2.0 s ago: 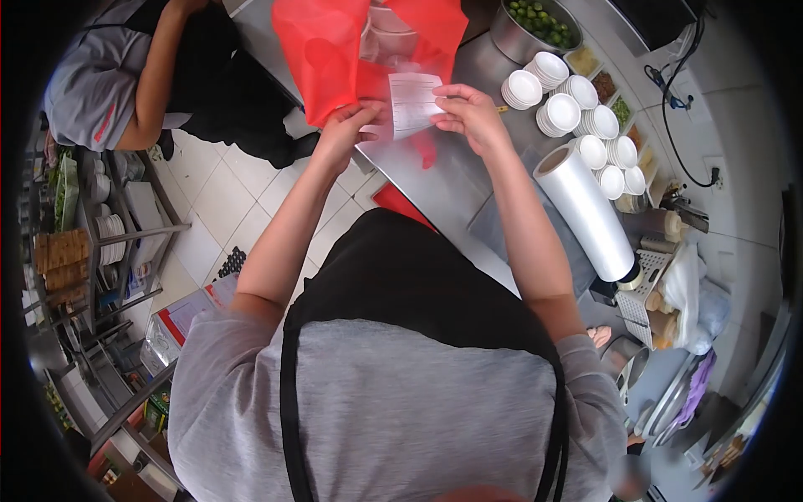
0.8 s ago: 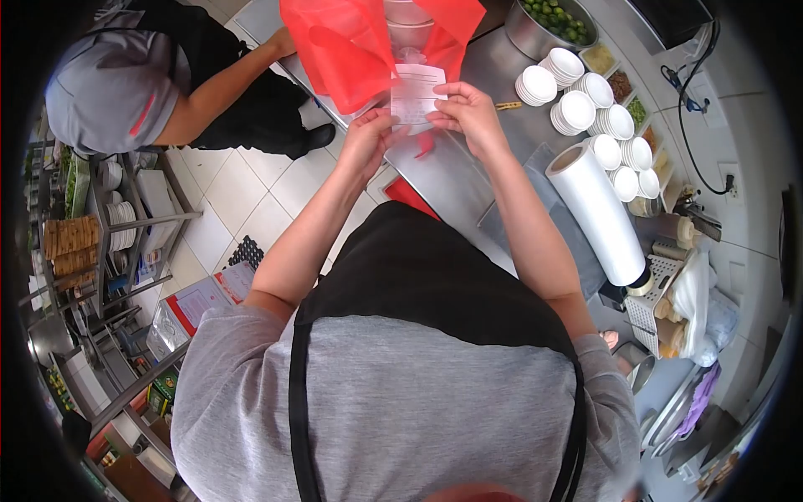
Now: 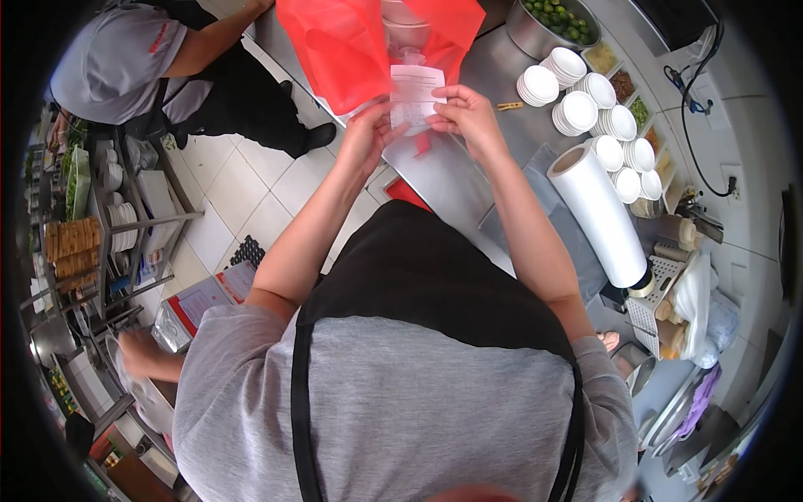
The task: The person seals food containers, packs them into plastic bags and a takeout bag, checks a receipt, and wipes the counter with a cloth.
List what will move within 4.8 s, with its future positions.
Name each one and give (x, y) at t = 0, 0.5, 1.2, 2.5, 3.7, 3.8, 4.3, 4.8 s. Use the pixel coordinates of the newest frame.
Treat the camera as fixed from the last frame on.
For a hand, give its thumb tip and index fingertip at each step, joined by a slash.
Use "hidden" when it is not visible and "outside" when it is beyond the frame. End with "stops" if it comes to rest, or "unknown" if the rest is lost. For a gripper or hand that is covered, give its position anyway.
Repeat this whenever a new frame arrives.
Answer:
left hand: (392, 106)/(394, 95) (389, 104)/(392, 96) (419, 66)/(412, 72) (399, 118)/(405, 109) (398, 110)/(402, 107) (398, 110)/(402, 107) (398, 101)/(400, 96) (392, 127)/(382, 120)
right hand: (438, 102)/(433, 92) (439, 101)/(435, 89) (455, 88)/(448, 79) (447, 92)/(441, 81) (445, 93)/(441, 83) (446, 95)/(441, 85) (446, 98)/(440, 87) (455, 91)/(456, 82)

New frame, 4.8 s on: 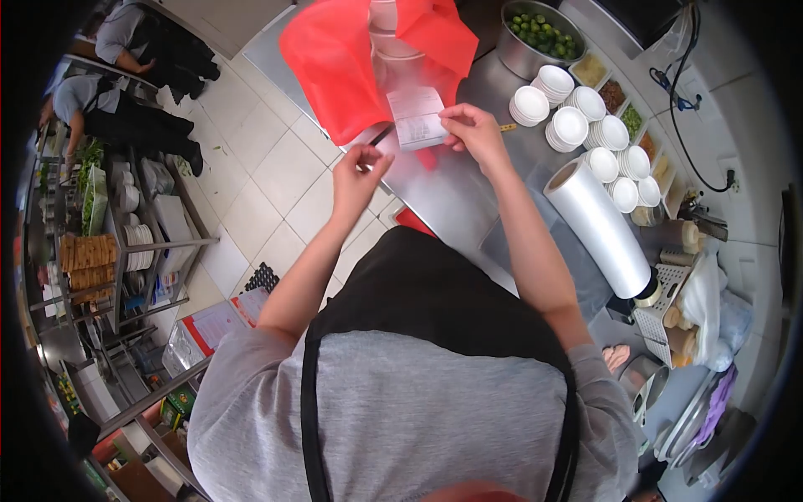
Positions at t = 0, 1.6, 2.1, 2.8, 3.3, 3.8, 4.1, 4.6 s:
red takeout bag: (371, 68) outside outside outside outside stops

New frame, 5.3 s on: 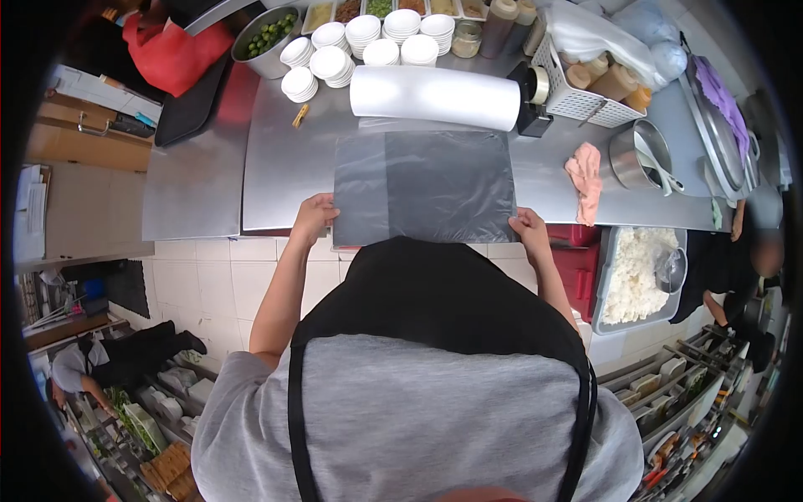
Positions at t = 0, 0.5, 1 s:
gray plastic bag sheets: (424, 187) (425, 195) (438, 209)
left hand: (336, 206)/(337, 194) (338, 211)/(338, 198) (338, 224)/(340, 210)
right hand: (509, 216)/(510, 208) (507, 229)/(510, 220) (531, 246)/(531, 235)

